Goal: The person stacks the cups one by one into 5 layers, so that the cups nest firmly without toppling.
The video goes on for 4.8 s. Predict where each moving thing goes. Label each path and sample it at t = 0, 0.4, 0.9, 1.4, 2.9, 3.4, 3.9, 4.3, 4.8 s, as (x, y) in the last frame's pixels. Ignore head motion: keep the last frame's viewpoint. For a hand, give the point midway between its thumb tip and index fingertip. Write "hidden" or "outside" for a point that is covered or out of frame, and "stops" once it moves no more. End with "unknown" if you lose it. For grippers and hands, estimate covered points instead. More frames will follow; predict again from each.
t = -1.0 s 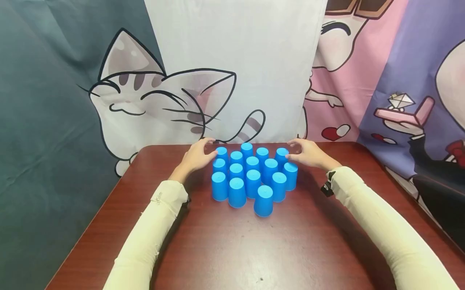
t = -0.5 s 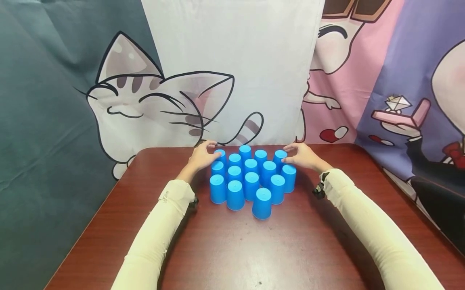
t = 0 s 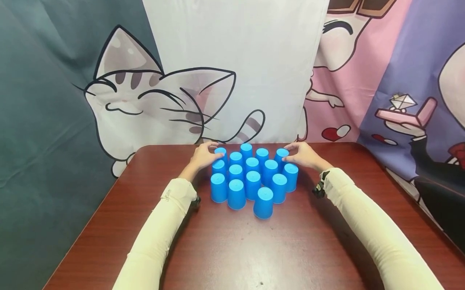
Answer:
blue plastic cup: (281, 158) (282, 155) (278, 143) (270, 142) (266, 145) stops
blue plastic cup: (262, 157) (262, 157) (262, 157) (262, 157) (261, 157) (271, 149) (284, 148) (285, 146) (282, 145)
right hand: (284, 154) (285, 149) (280, 136) (274, 136) (263, 153) (274, 144) (288, 140) stops

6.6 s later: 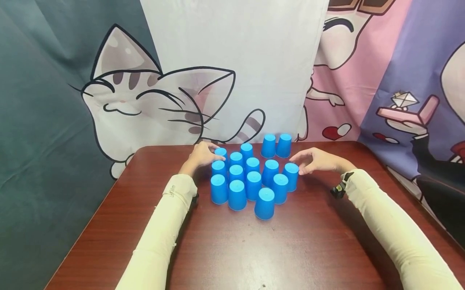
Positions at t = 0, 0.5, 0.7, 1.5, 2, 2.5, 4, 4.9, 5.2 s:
blue plastic cup: (291, 176) (291, 174) (289, 170) (269, 147) (261, 146) (257, 144) (255, 144) stops
right hand: (295, 168) (293, 166) (291, 162) (272, 139) (262, 138) (259, 136) (257, 138) (263, 135) (271, 143)

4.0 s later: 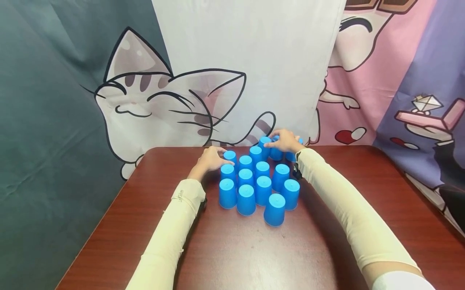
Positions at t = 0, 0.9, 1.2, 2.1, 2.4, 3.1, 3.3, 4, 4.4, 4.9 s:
blue plastic cup: (230, 159) (230, 159) (230, 158) (237, 149) (240, 149) (243, 146) stops
left hand: (229, 157) (229, 157) (229, 156) (236, 144) (237, 143) (236, 146) (237, 148) (232, 150) (227, 153) (226, 172)
right hand: (267, 141) (273, 138) (282, 147) (289, 172) stops

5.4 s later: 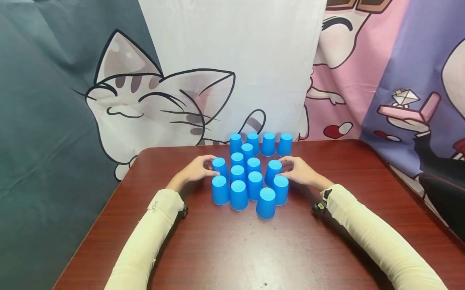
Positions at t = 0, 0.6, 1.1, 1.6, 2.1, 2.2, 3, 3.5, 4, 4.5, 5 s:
blue plastic cup: (220, 168) (215, 155) (217, 149) (221, 146) stops
blue plastic cup: (273, 172) (273, 171) (274, 171) (275, 171) (275, 171) (276, 170) (281, 143) (278, 129) (280, 127) stops
left hand: (218, 167) (211, 150) (213, 145) (216, 143) (211, 144) (211, 143) (233, 157) stops
right hand: (277, 169) (277, 169) (277, 170) (278, 170) (279, 169) (279, 167) (285, 136) (282, 123) (284, 122) (286, 125) (291, 150)

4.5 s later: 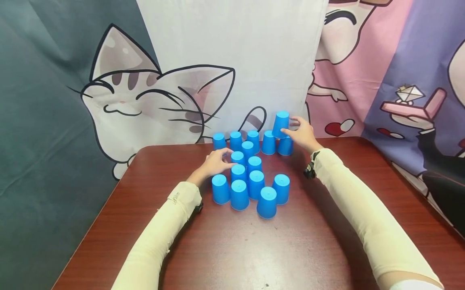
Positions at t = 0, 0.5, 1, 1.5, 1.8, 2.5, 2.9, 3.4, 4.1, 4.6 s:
blue plastic cup: (281, 188) (281, 188) (281, 188) (280, 189) (280, 191) (279, 168) (272, 144) (260, 128) (260, 125) (261, 124)
blue plastic cup: (238, 159) (237, 158) (237, 159) (238, 157) (237, 155) (233, 155) (232, 156) (227, 158) stops
left hand: (235, 158) (235, 158) (234, 158) (235, 156) (234, 151) (230, 149) (228, 150) (223, 152) stops
right hand: (287, 123) (292, 148) (287, 179) (284, 190) (282, 190) (281, 167) (276, 143) (262, 128) (261, 124) (265, 122)

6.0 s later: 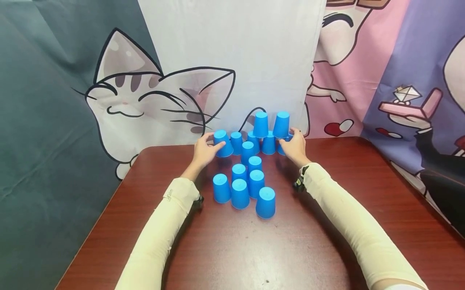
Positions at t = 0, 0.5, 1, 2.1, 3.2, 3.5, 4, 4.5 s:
blue plastic cup: (223, 143) (228, 137) (233, 132) (241, 127) (246, 126) stops
left hand: (219, 137) (223, 130) (229, 125) (237, 119) (239, 125) (235, 127) (229, 141) (236, 162)
right hand: (287, 132) (289, 137) (287, 143) (268, 173) stops

